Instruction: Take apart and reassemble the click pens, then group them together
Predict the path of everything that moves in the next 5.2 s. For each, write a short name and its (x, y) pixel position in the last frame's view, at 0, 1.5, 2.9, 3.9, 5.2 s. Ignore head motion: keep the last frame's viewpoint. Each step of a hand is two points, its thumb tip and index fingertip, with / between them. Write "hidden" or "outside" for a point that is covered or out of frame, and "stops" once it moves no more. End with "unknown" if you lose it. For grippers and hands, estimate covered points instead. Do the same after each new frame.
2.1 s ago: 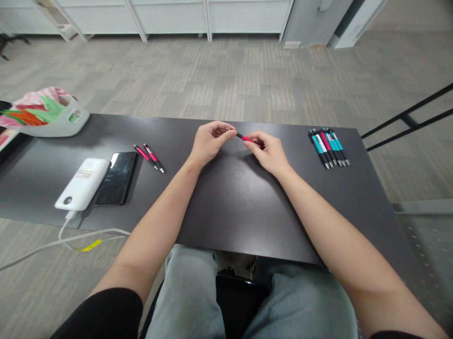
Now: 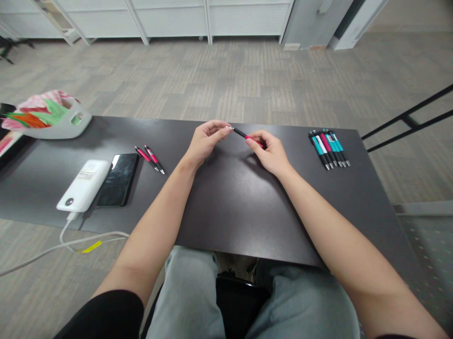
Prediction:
red click pen: (247, 137) (246, 142) (246, 144) (247, 138) (259, 146)
left hand: (235, 128)/(227, 130) (238, 132)/(232, 132) (235, 128)/(227, 145) (238, 128)/(230, 137) (235, 131)/(231, 142)
right hand: (241, 141)/(247, 142) (241, 140)/(242, 147) (241, 146)/(243, 147) (243, 140)/(247, 141) (258, 127)/(259, 120)

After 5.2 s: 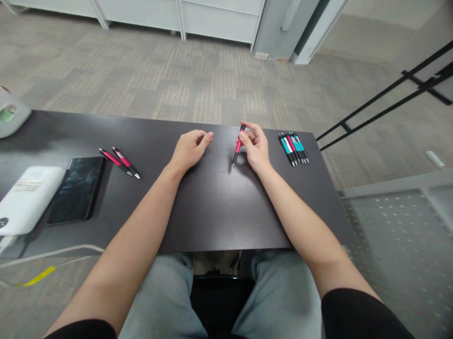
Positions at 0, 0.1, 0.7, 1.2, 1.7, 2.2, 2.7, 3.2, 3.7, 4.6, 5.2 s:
red click pen: (238, 147) (236, 146) (284, 147) (282, 151) (281, 150) (281, 150) (281, 150) (281, 150) (281, 150) (283, 152) (284, 153)
bunch of teal, white and red pens: (293, 148) (293, 148) (293, 148) (293, 148) (284, 144) (286, 145) (295, 149) (294, 149) (295, 150) (294, 154) (295, 154)
right hand: (235, 129)/(237, 123) (235, 131)/(241, 121) (280, 140)/(284, 140) (280, 143)/(281, 143) (284, 151)/(287, 151) (285, 147)/(288, 146) (299, 144)/(299, 145) (298, 144)/(299, 143) (284, 131)/(279, 131) (272, 135)/(279, 137) (277, 135)/(281, 137)

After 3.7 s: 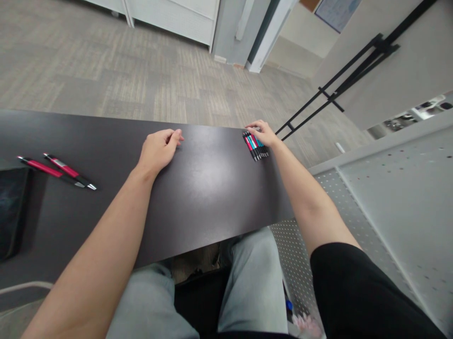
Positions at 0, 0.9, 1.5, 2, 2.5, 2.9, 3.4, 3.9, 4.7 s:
red click pen (barrel): (70, 171) (70, 171) (70, 171) (70, 171) (70, 171) (70, 171) (70, 171) (70, 171) (74, 159)
red click pen: (50, 171) (50, 171) (50, 171) (50, 171) (50, 171) (50, 171) (50, 171) (50, 171) (40, 157)
left hand: (179, 132)/(181, 142) (179, 129)/(181, 143) (179, 129)/(182, 143) (180, 132)/(181, 144) (181, 131)/(181, 144) (183, 130)/(181, 144) (180, 130)/(179, 144) (176, 130)/(177, 140) (87, 166)/(73, 173)
right hand: (248, 130)/(244, 130) (239, 133)/(244, 135) (243, 133)/(246, 135) (243, 134)/(246, 134) (242, 133)/(248, 134) (256, 122)/(259, 128) (263, 163)/(264, 156) (261, 161)/(262, 154) (200, 154)/(200, 155)

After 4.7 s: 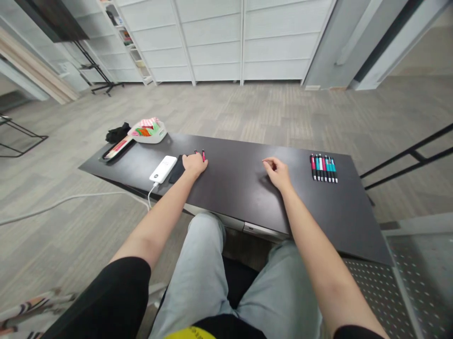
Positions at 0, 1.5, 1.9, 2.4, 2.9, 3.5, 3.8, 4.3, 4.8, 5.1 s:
red click pen (barrel): (203, 156) (260, 156) (261, 154) (263, 157) (265, 156) (268, 157) (261, 157) stops
black pen grip: hidden (254, 151) (256, 150) (258, 152) (259, 153) (263, 152) (259, 151) stops
left hand: (206, 160)/(200, 162) (249, 143)/(253, 147) (252, 141)/(255, 145) (256, 143)/(256, 146) (252, 141)/(253, 143) (242, 157)/(242, 153) (258, 148)/(260, 146) (261, 144)/(261, 149) (261, 144)/(256, 149) (262, 144)/(255, 148)
right hand: (261, 163)/(261, 164) (255, 155)/(259, 165) (260, 154)/(260, 160) (258, 158)/(262, 157) (259, 158)/(263, 157) (262, 154)/(265, 157) (260, 151)/(258, 162) (256, 150)/(258, 162) (255, 153)/(257, 162) (253, 155)/(258, 157)

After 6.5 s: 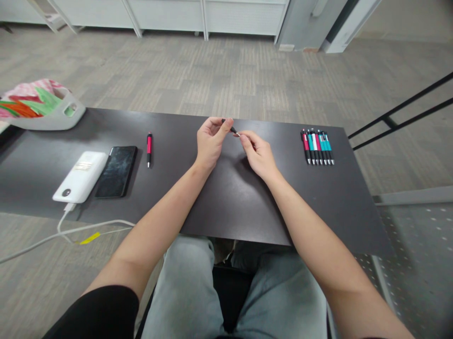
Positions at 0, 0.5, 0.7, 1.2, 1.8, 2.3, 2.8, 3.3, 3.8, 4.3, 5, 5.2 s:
red click pen (barrel): (244, 138) (255, 141) stops
black pen grip: (231, 127) (205, 117) (198, 113) (220, 129) (220, 137) stops
left hand: (238, 113)/(223, 125) (204, 97)/(199, 104) (212, 105)/(201, 107) (227, 142)/(226, 120) (225, 144)/(226, 130) (224, 145)/(226, 131) (232, 140)/(232, 127) (223, 123)/(222, 122) (224, 127)/(229, 125) (230, 142)/(236, 144) (229, 140)/(234, 138) (230, 141)/(232, 134)
right hand: (237, 133)/(235, 142) (240, 134)/(243, 141) stops

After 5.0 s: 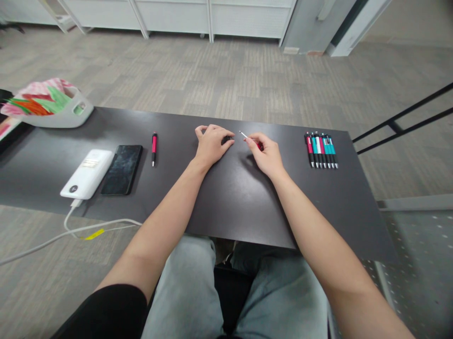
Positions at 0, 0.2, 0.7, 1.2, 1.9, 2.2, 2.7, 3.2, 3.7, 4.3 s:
red click pen (barrel): (259, 145) (260, 145) (257, 145) (262, 135) (259, 134) (259, 134) (260, 135) (258, 148) (261, 147) (261, 136)
thin white ink refill: (244, 136) (244, 134) (243, 135) (244, 137) (241, 136) (241, 138) (236, 137) stops
left hand: (232, 141)/(237, 140) (233, 142)/(235, 136) (242, 128)/(235, 131) (242, 148)/(245, 148) (237, 147)/(241, 147) (236, 145)/(247, 144) (239, 148)/(241, 145) (236, 136)/(236, 139) (242, 149)/(242, 146) (243, 148)/(244, 150)
right hand: (243, 138)/(244, 145) (244, 138)/(244, 144) (241, 140)/(242, 142) (254, 133)/(251, 133) (253, 132)/(247, 127) (250, 131)/(245, 127) (251, 132)/(251, 128) (251, 150)/(250, 149) (253, 151)/(256, 148) (254, 140)/(255, 138)

